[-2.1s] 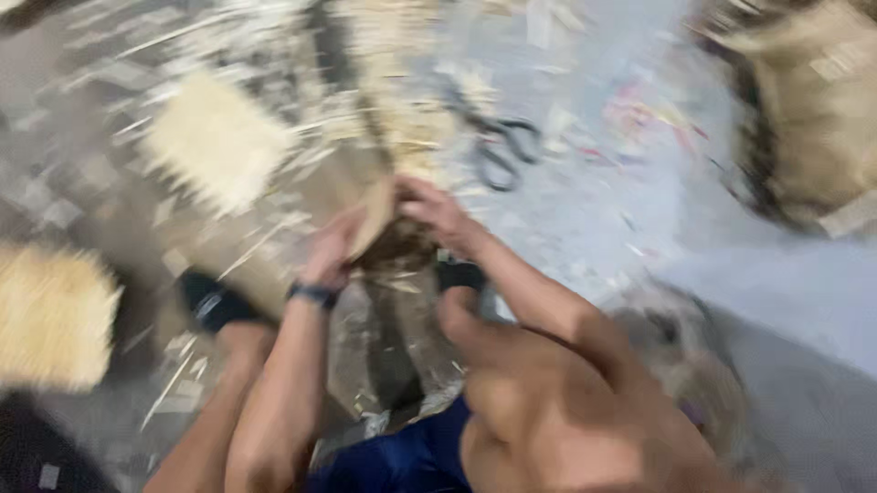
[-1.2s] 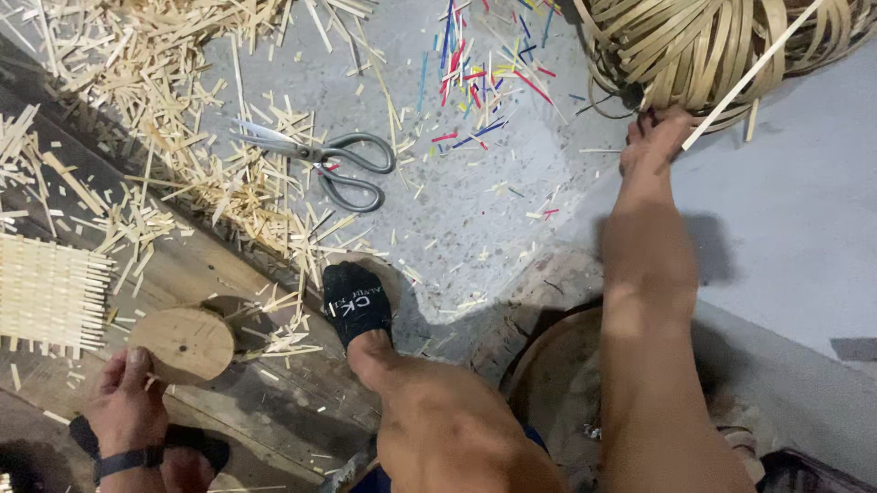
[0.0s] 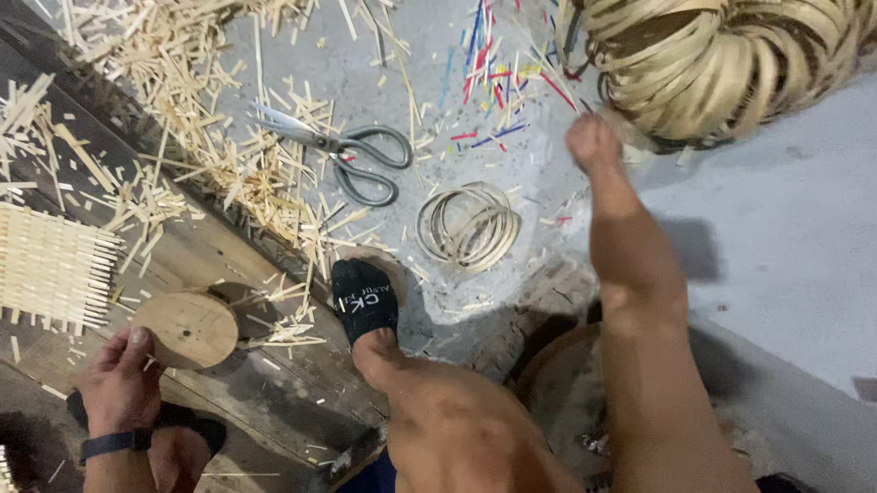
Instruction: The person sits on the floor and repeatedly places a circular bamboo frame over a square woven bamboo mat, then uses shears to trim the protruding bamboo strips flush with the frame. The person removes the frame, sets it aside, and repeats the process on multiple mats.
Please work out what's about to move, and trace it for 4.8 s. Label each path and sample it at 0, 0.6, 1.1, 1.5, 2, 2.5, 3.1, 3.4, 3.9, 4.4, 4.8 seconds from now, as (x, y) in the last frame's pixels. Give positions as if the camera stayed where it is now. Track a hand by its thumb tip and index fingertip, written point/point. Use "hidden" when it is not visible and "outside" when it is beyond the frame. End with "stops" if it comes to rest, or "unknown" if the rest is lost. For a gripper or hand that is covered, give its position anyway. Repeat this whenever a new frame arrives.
round wooden mold block: (185, 330) (181, 325) (181, 325) (187, 319) (193, 319) (175, 306) stops
circular bamboo frame: hidden hidden hidden hidden (574, 187) (496, 195) (318, 183) (345, 186) (323, 264) (275, 340) (254, 318)
large bundle of bamboo rings: (719, 66) (728, 23) (744, 37) (677, 114) (244, 273) stops
long bamboo strip: (551, 71) (548, 118) (548, 118) hidden hidden hidden hidden hidden hidden hidden hidden
left hand: (136, 332)/(139, 328) (137, 328)/(137, 326) (136, 327)/(137, 328) (139, 314)/(147, 312) (150, 314)/(152, 311) (159, 300)/(120, 299) (346, 211)/(365, 195) (354, 210)/(362, 223) (276, 236)/(290, 265) (201, 255)/(260, 259) (115, 239)/(196, 268)
right hand: (574, 116)/(590, 102) (599, 112)/(645, 82) (596, 114)/(620, 101) (521, 183)/(554, 149) (596, 176)/(589, 163) (512, 225)/(512, 217) (352, 232)/(345, 217) (366, 235)/(362, 219) (346, 230)/(339, 186) (222, 313)/(195, 309) (173, 294)/(145, 293)

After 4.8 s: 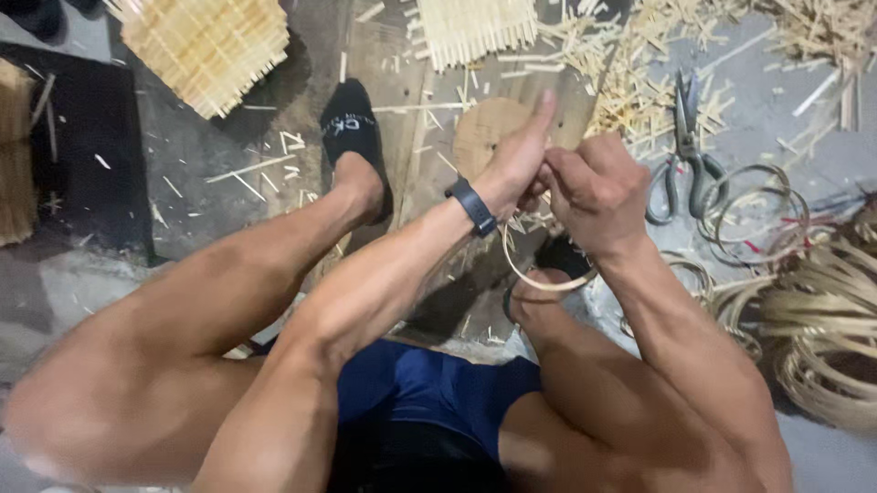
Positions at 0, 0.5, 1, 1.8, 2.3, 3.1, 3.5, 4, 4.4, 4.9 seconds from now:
pale square woven bamboo mat: (476, 27) (476, 27) (476, 27) (476, 27) (542, 124) (503, 131) (512, 135) stops
circular bamboo frame: (551, 240) (574, 150) (557, 165) (835, 59) (688, 77) (596, 124) (708, 103) (527, 108) (523, 127) (502, 128)
left hand: (542, 92)/(542, 162) (517, 72)/(523, 104) (539, 91)/(517, 120) (443, 28)/(415, 5) (496, 53)/(522, 37) (473, 135)/(467, 119) (487, 90)/(444, 36) (468, 55)/(479, 82) (475, 64)/(474, 88) (462, 109)/(461, 101)
right hand: (543, 171)/(547, 157) (675, 127)/(637, 142) (640, 122)/(641, 169) (741, 117)/(732, 138) (592, 120)/(609, 65) (534, 138)/(540, 131) (742, 76)/(675, 129) (621, 78)/(591, 115) (594, 93)/(588, 127) (547, 117)/(554, 108)

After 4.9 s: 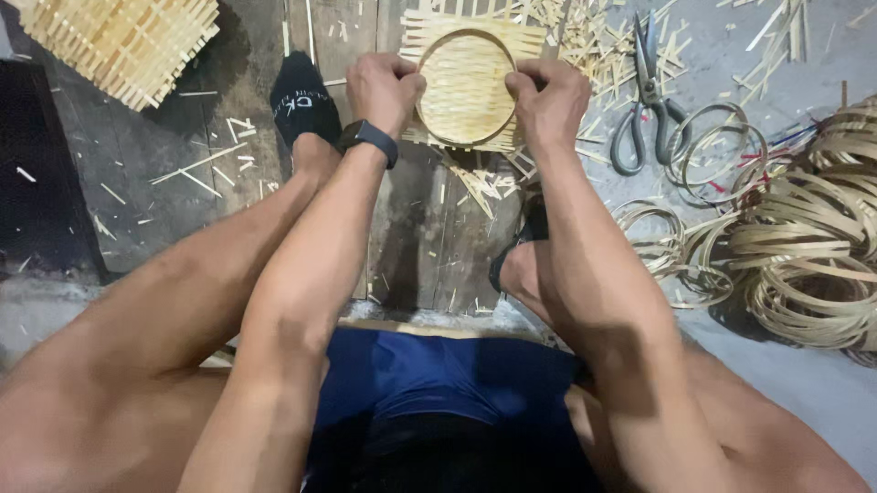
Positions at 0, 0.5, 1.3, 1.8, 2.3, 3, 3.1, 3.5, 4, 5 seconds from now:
round wooden mold block: hidden hidden hidden hidden hidden hidden (472, 118) (468, 84) (506, 61) (508, 77)
metal shears: (648, 100) (648, 100) (648, 100) (648, 100) (648, 100) (648, 100) (648, 100) (648, 100) (643, 108) (576, 87)
pale square woven bamboo mat: (469, 82) (469, 82) (469, 82) (469, 82) (469, 82) (488, 99) (481, 109) hidden hidden hidden
circular bamboo frame: (466, 86) (470, 85) (475, 89) (477, 96) (479, 97) (478, 99) (472, 98) (464, 82) (501, 61) (501, 77)
left hand: (421, 69)/(418, 60) (424, 70)/(416, 59) (490, 32)/(481, 17) (515, 24)/(508, 20) (513, 19)/(508, 19) (517, 63)/(503, 33) (506, 79)/(500, 33) (466, 152)/(467, 129) (528, 105)/(527, 55) (508, 103)/(514, 33)
right hand: (511, 69)/(518, 59) (515, 66)/(522, 58) (505, 81)/(512, 102) (453, 129)/(447, 151) (454, 134)/(448, 156) (541, 74)/(538, 82) (619, 49)/(622, 55) (645, 124)/(654, 109) (611, 148)/(620, 142) (586, 120)/(607, 108)

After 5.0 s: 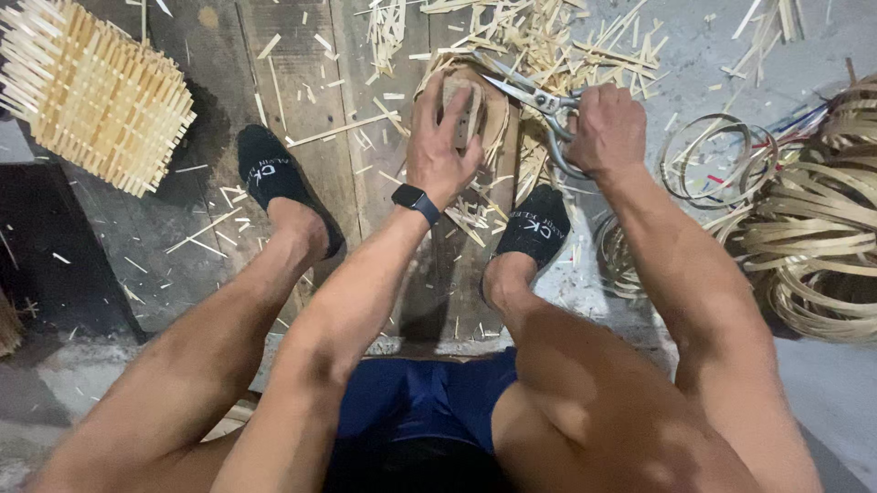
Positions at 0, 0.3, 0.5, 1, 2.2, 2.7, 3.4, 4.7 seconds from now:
round wooden mold block: (469, 110) (475, 114) (468, 114) (471, 114) (455, 104) (474, 118) (464, 111) (475, 149)
metal shears: (545, 104) (545, 104) (555, 109) (546, 103) (557, 102) (554, 113) (566, 109) (630, 67)
circular bamboo frame: (466, 107) (471, 113) (466, 114) (470, 113) (455, 104) (474, 118) (462, 111) (479, 146)
left hand: (479, 129)/(469, 64) (472, 134)/(463, 70) (462, 137)/(462, 72) (496, 144)/(489, 85) (468, 143)/(474, 78) (478, 147)/(501, 94) (464, 157)/(493, 125) (476, 88)/(471, 80)
right hand: (571, 127)/(591, 111) (565, 123)/(594, 106) (565, 126)/(592, 113) (565, 126)/(597, 107) (565, 131)/(602, 105) (565, 142)/(598, 119) (588, 118)/(606, 115) (516, 125)/(520, 130)

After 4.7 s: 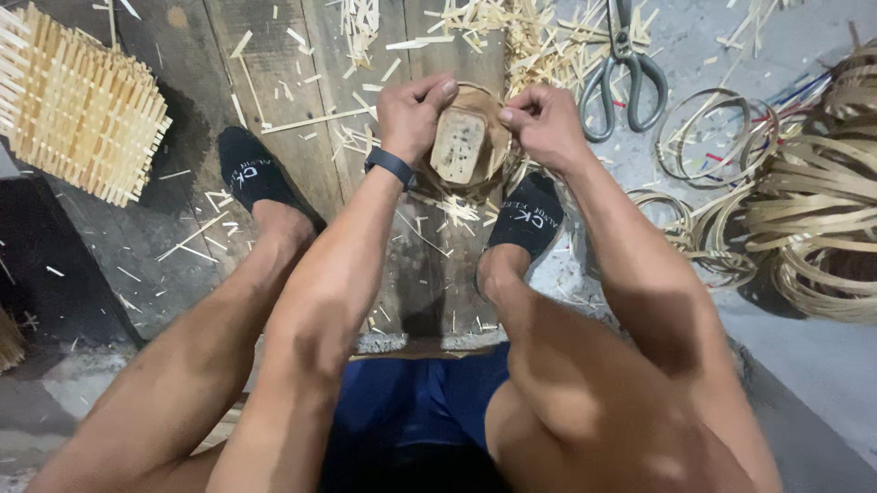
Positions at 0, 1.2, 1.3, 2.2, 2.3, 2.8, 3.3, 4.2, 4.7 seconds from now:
round wooden mold block: (463, 137) (461, 118) (462, 114) (447, 82) (439, 86) (414, 87) (414, 87) (414, 87) hidden
yellow square woven bamboo mat: hidden hidden hidden hidden hidden (56, 65) (59, 83) (352, 33) (429, 94)
circular bamboo frame: (466, 134) (468, 112) (469, 109) hidden hidden hidden hidden hidden hidden
left hand: (457, 73)/(453, 65) (452, 76)/(456, 69) (457, 70)/(463, 66) (422, 49)/(444, 68) (417, 47)/(427, 79) (147, 115)/(97, 84) (101, 70)/(68, 66) (263, 32)/(222, 0) (384, 88)/(353, 58)
right hand: (504, 111)/(508, 115) (464, 116)/(480, 141) (469, 115)/(479, 138) (518, 86)/(481, 75) (477, 94)/(473, 82) (492, 107)/(482, 119) (496, 119)/(486, 130) (520, 81)/(498, 85) (472, 89)/(479, 59)

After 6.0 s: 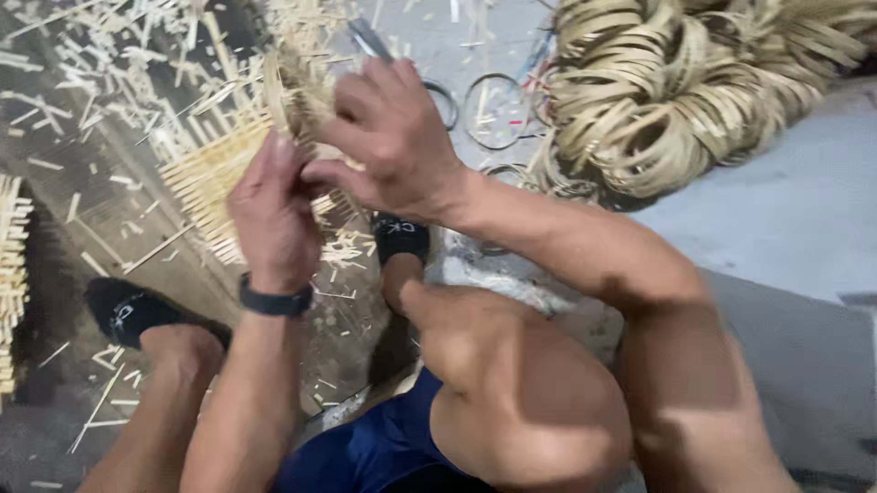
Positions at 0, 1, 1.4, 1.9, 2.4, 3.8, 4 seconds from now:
circular bamboo frame: (290, 103) (165, 181) (248, 181) (254, 163) (259, 163) (274, 165) (254, 167)
left hand: (285, 157)/(306, 141) (27, 195)/(88, 201) (172, 142)/(164, 167) (194, 165)/(183, 158) (213, 175)/(203, 171) unknown
right hand: (306, 174)/(322, 127) (218, 87)/(191, 113) (238, 108)/(271, 124) (288, 132)/(294, 128) (283, 128)/(287, 121) (274, 203)/(289, 222) (285, 165)/(302, 176)

